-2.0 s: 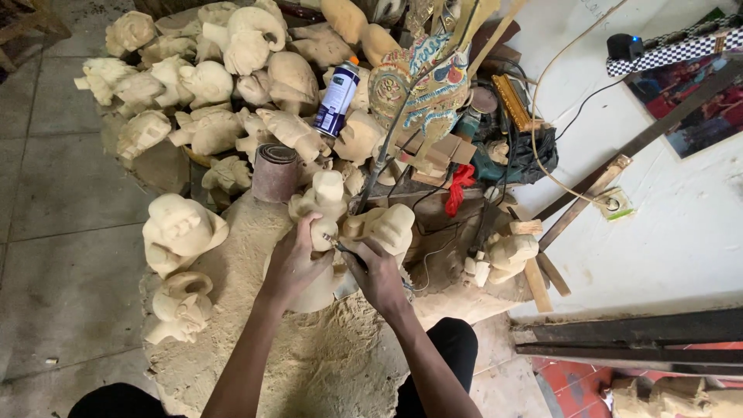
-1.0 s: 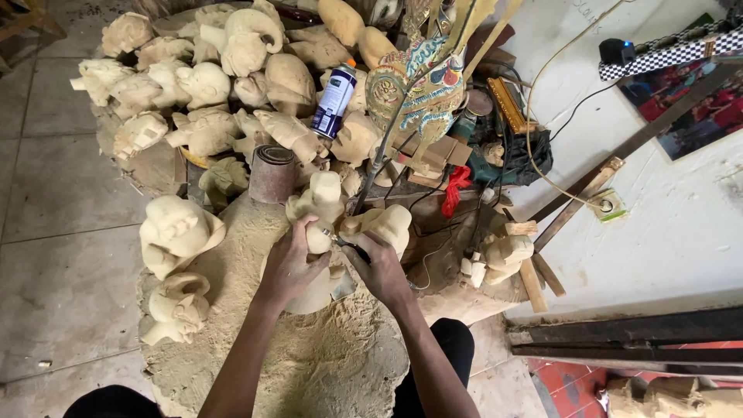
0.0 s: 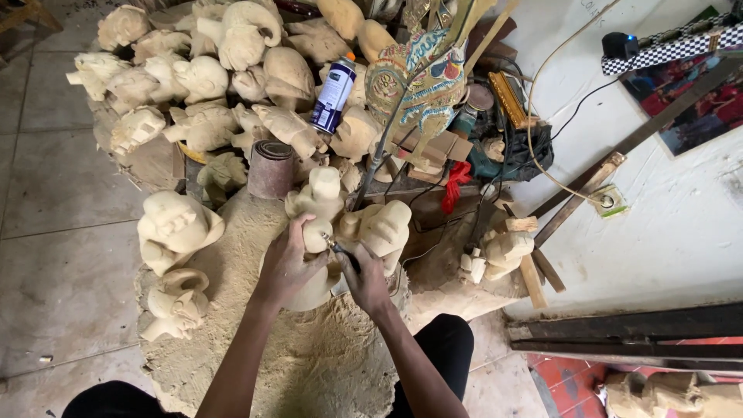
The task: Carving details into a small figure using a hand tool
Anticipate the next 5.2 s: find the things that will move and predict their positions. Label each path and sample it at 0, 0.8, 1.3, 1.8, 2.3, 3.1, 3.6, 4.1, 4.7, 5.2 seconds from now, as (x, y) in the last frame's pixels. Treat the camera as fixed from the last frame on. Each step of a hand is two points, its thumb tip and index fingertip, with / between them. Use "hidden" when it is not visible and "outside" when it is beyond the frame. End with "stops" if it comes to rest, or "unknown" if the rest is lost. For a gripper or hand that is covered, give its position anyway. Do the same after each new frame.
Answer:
left hand: (329, 254)/(315, 213) (326, 255)/(315, 214) (326, 257)/(311, 220) (318, 260)/(310, 218) (308, 257)/(301, 212) (312, 246)/(310, 200) (333, 259)/(323, 213) (320, 250)/(313, 204) (318, 255)/(312, 210) (321, 257)/(314, 212)
right hand: (336, 254)/(335, 251) (338, 257)/(336, 252) (344, 257)/(344, 254) (337, 250)/(338, 243) (336, 249)/(334, 241) (344, 247)/(349, 241) (341, 243)/(344, 236) (331, 249)/(333, 244) stops

